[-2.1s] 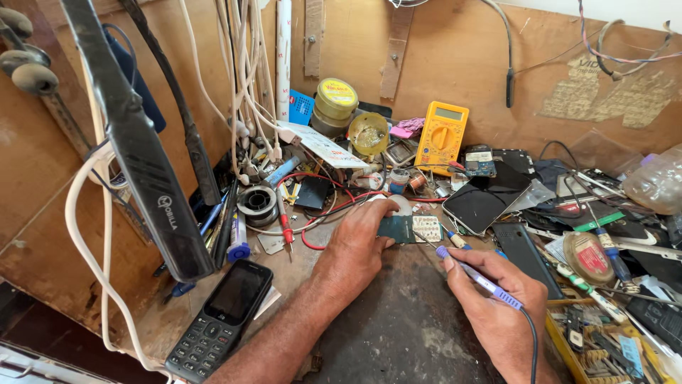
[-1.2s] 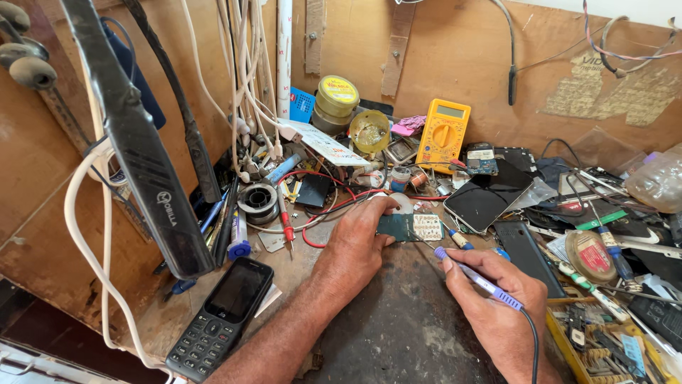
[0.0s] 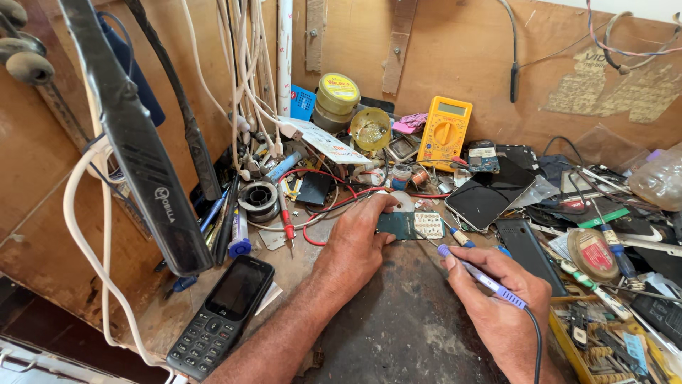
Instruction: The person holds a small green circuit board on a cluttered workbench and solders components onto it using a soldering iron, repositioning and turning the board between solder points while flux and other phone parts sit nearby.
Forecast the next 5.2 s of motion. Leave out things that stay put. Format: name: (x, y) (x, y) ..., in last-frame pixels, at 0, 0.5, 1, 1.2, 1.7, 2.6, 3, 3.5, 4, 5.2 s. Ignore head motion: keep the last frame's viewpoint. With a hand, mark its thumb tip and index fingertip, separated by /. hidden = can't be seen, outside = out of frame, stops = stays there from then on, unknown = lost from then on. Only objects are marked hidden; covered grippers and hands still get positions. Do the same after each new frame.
small green circuit board with white keypad: (411, 225) (407, 221) (400, 219) (397, 217) (396, 215) (392, 209) (391, 206) (389, 204) (388, 202) (375, 196)
purple soldering iron: (480, 275) (473, 271) (463, 268) (462, 265) (458, 262) (455, 256) (453, 252) (452, 250) (452, 246) (429, 236)
left hand: (392, 239)/(392, 205) (388, 235)/(389, 201) (381, 232)/(383, 200) (379, 230)/(380, 197) (376, 228)/(379, 196) (374, 224)/(376, 191) (372, 220)/(374, 188) (370, 218)/(373, 187) (369, 215)/(372, 184) (362, 176)/(354, 150)
right hand: (451, 266)/(453, 253) (445, 259)/(449, 247) (438, 258)/(440, 246) (436, 255)/(438, 242) (432, 253)/(435, 241) (429, 246)/(433, 234) (427, 243)/(431, 231) (425, 239)/(429, 228) (427, 233)/(430, 221) (408, 229)/(412, 213)

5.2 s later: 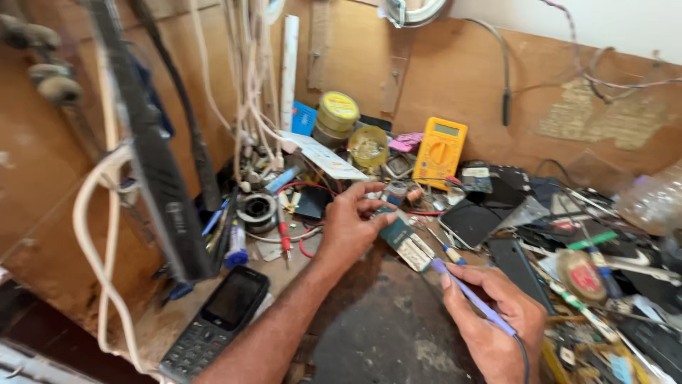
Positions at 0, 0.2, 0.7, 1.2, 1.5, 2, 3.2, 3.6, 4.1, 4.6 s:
purple soldering iron: (473, 298) (465, 295) (461, 290) (461, 290) (460, 290) (462, 290) stops
right hand: (448, 286)/(452, 268) (440, 284)/(445, 268) (435, 280)/(441, 261) stops

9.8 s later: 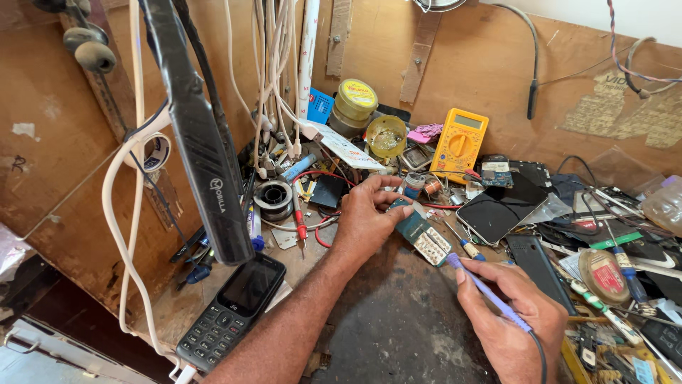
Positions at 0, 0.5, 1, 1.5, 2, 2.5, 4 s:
small green circuit board with white keypad: (422, 235) (402, 217) (386, 256) (381, 252) (381, 252) (381, 252) (387, 245)
purple soldering iron: (489, 293) (511, 288) (501, 282) (497, 280) (497, 281) (495, 279) (428, 245)
small flat white packet: hidden hidden hidden (381, 207) (387, 207) (387, 211) (367, 216)
left hand: (409, 210)/(401, 182) (400, 185)/(386, 155) (417, 224)/(414, 198) (382, 218)/(370, 201) (377, 210)/(372, 199) (377, 220)/(371, 199) (382, 229)/(374, 212)
right hand: (461, 276)/(470, 260) (488, 262)/(500, 250) (482, 259)/(493, 247) (479, 257)/(488, 246) (477, 259)/(484, 247) (477, 259)/(484, 247) (395, 261)/(403, 226)

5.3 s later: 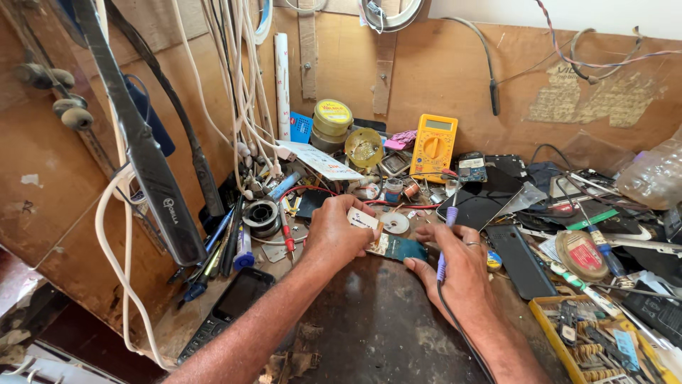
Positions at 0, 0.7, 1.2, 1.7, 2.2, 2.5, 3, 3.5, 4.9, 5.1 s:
small green circuit board with white keypad: (394, 247) (395, 249) (395, 250) (397, 250) (398, 250) (399, 249) (402, 249) (403, 248) stops
small flat white packet: (363, 220) (374, 224) (376, 228) (379, 230) (379, 229) (380, 228) (383, 228) (385, 228) stops
left hand: (376, 233)/(370, 217) (382, 237)/(378, 225) (378, 234)/(376, 232) (382, 237)/(379, 236) (383, 235)/(378, 236) (386, 235)/(379, 235) (389, 237)/(383, 234) (391, 237)/(385, 234) (396, 236)/(390, 233) (396, 236)/(389, 233)
right hand: (407, 263)/(420, 229) (408, 266)/(422, 234) (409, 267)/(422, 234) (410, 268)/(423, 237) (411, 268)/(426, 244) (412, 267)/(428, 246) (417, 267)/(429, 245) stops

